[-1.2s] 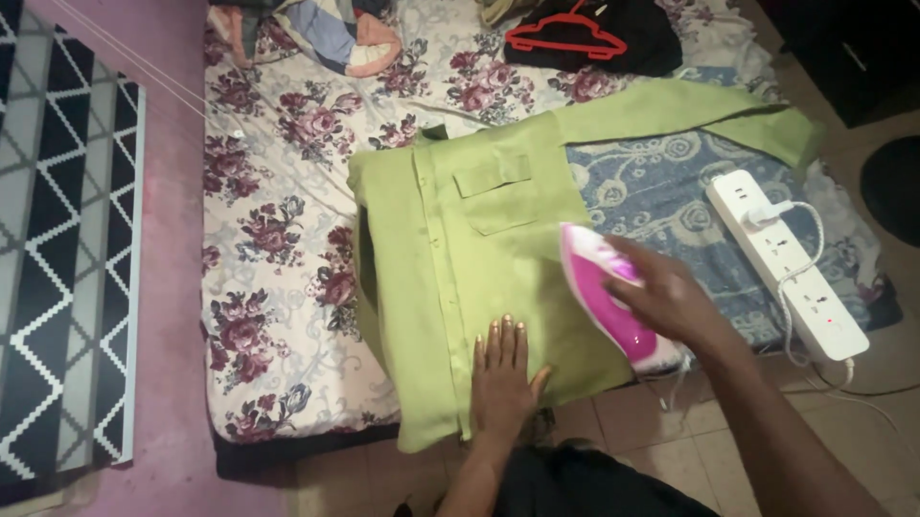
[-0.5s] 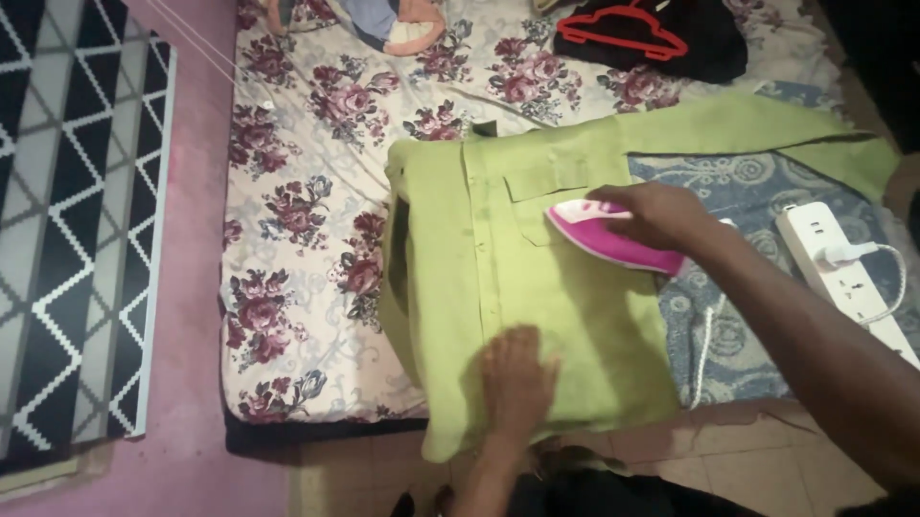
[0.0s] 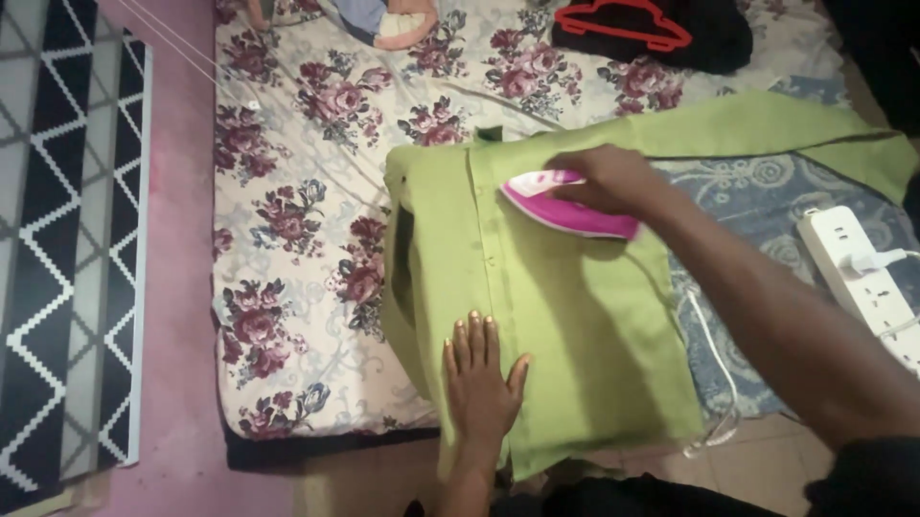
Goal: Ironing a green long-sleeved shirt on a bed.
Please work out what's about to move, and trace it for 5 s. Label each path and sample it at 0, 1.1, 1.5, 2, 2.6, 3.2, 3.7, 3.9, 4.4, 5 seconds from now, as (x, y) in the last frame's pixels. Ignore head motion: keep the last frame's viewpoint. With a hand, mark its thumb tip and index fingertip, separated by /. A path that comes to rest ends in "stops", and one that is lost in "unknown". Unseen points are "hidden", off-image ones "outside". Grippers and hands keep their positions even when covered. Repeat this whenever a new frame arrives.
pink and white iron: (571, 205) (676, 285) (793, 242) outside outside outside outside outside outside (919, 379)
green long-sleeved shirt: (539, 287) (539, 287) (539, 287) (539, 287) (546, 262) (592, 273) (574, 205) (577, 233) (576, 247) (593, 228)
left hand: (523, 354)/(484, 315) (521, 350)/(484, 311) (518, 353)/(485, 310) (652, 243)/(623, 195) (681, 186)/(673, 148) (697, 88)/(685, 88) (850, 66)/(841, 45) (787, 222)/(769, 218) (786, 422)/(820, 379) (684, 306)/(672, 301)
right hand: (553, 189)/(548, 165) (661, 258)/(675, 241) (803, 212)/(822, 186) outside outside outside outside outside outside outside

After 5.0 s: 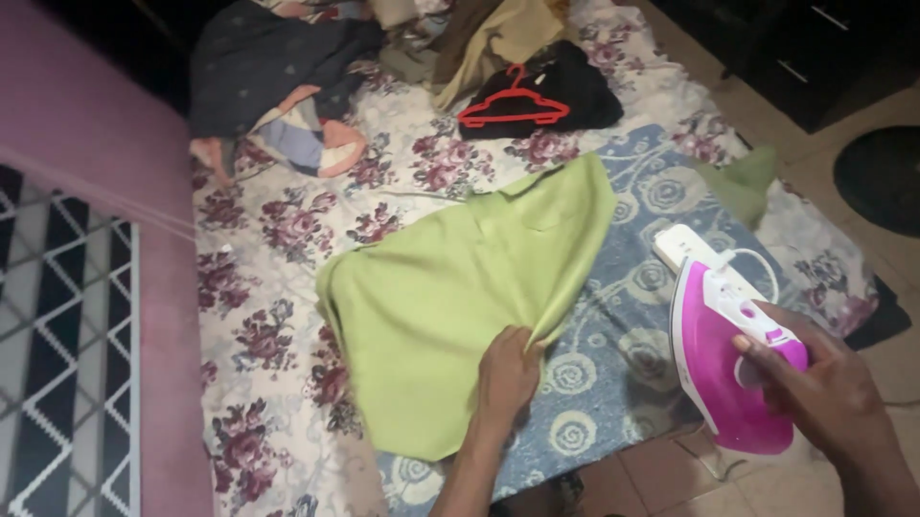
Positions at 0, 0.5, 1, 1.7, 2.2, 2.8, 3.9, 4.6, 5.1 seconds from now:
pink and white iron: (735, 359) (757, 363) (727, 371) (680, 374) (747, 356) (819, 204) (586, 210) (597, 220) (597, 220)
green long-sleeved shirt: (453, 294) (501, 338) (504, 335) (506, 359) (503, 342) (491, 355) (474, 363) (346, 384) (373, 397)
blue patterned cloth: (611, 330) (611, 330) (611, 330) (611, 330) (611, 330) (611, 330) (611, 330) (578, 310) (549, 329)
left hand: (534, 342)/(529, 340) (653, 438)/(632, 440) (369, 443)/(365, 456) (388, 505)/(373, 507) (408, 284)/(377, 261) (309, 312)/(297, 287) (304, 403)/(295, 403) (109, 389)/(105, 391) (264, 309)/(254, 283)
right hand: (748, 346)/(759, 316) (773, 345)/(788, 321) (737, 350)/(755, 322) (692, 351)/(707, 317) (783, 342)/(799, 318) (852, 217)/(840, 223) (601, 247)/(608, 218) (674, 130)/(666, 128) (448, 225)/(458, 214)

